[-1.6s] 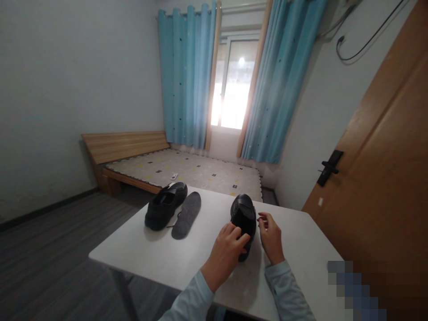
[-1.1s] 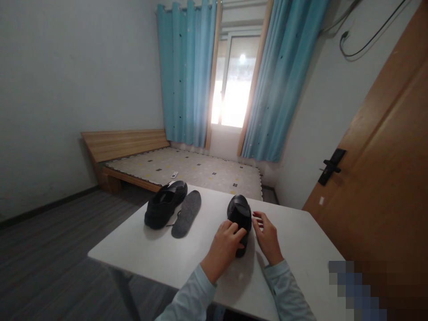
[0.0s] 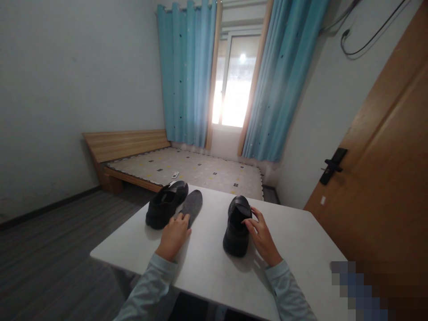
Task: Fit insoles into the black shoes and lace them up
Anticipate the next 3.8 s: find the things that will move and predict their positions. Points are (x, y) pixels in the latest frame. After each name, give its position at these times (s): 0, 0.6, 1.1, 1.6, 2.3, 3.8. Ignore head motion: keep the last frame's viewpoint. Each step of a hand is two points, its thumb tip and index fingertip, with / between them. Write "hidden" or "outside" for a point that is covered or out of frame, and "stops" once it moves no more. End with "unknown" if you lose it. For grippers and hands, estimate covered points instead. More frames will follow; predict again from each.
black shoe: (237, 226) (238, 226) (237, 228) (243, 236) (227, 241) (242, 223)
gray insole: (189, 212) (190, 211) (196, 203) (231, 217) (240, 236) (237, 260)
left hand: (187, 229)/(189, 219) (191, 216)/(188, 212) (194, 206)/(195, 208) (230, 236)/(229, 218) (232, 203)/(234, 195) (242, 216)/(243, 220)
right hand: (247, 222)/(242, 223) (248, 222)/(241, 228) (245, 213)/(242, 211) (244, 201)/(245, 198) (246, 203)/(247, 202) (248, 213)/(245, 213)

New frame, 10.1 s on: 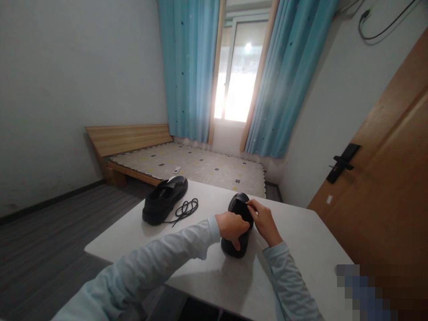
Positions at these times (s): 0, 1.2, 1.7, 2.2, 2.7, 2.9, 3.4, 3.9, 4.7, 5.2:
black shoelace: (185, 210) (185, 210) (185, 210) (185, 210) (185, 210) (184, 209) (186, 210) (176, 214) (218, 228) (217, 229)
left hand: (240, 251)/(242, 230) (240, 251)/(243, 235) (241, 256)/(243, 242) (238, 241)/(244, 231) (186, 206)/(189, 206) (178, 217)/(178, 216) (179, 216)/(179, 218) (211, 195)/(211, 196) (224, 183)/(223, 184) (217, 187)/(214, 188)
right hand: (249, 206)/(245, 207) (248, 207)/(245, 207) (247, 212)/(239, 207) (246, 216)/(236, 212) (246, 214)/(237, 207) (246, 213)/(237, 206) (248, 212)/(239, 206) (251, 211)/(242, 205) (250, 212)/(242, 203) (245, 211)/(239, 203)

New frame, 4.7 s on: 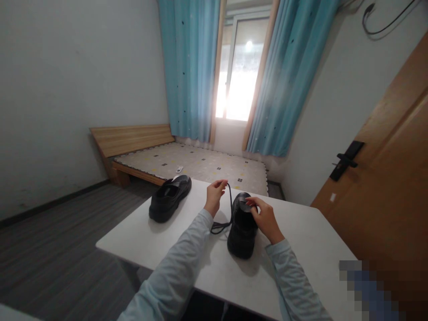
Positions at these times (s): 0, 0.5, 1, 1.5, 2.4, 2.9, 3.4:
left hand: (228, 181)/(227, 181) (221, 184)/(218, 186) (227, 187)/(227, 186) (232, 193)/(231, 194) (228, 199)/(231, 199) (229, 199)/(232, 198) (232, 200)/(234, 197)
right hand: (254, 208)/(246, 200) (250, 207)/(243, 200) (249, 195)/(245, 188) (242, 197)/(238, 195) (238, 201)/(234, 200) (237, 200)/(233, 201) (237, 197)/(234, 200)

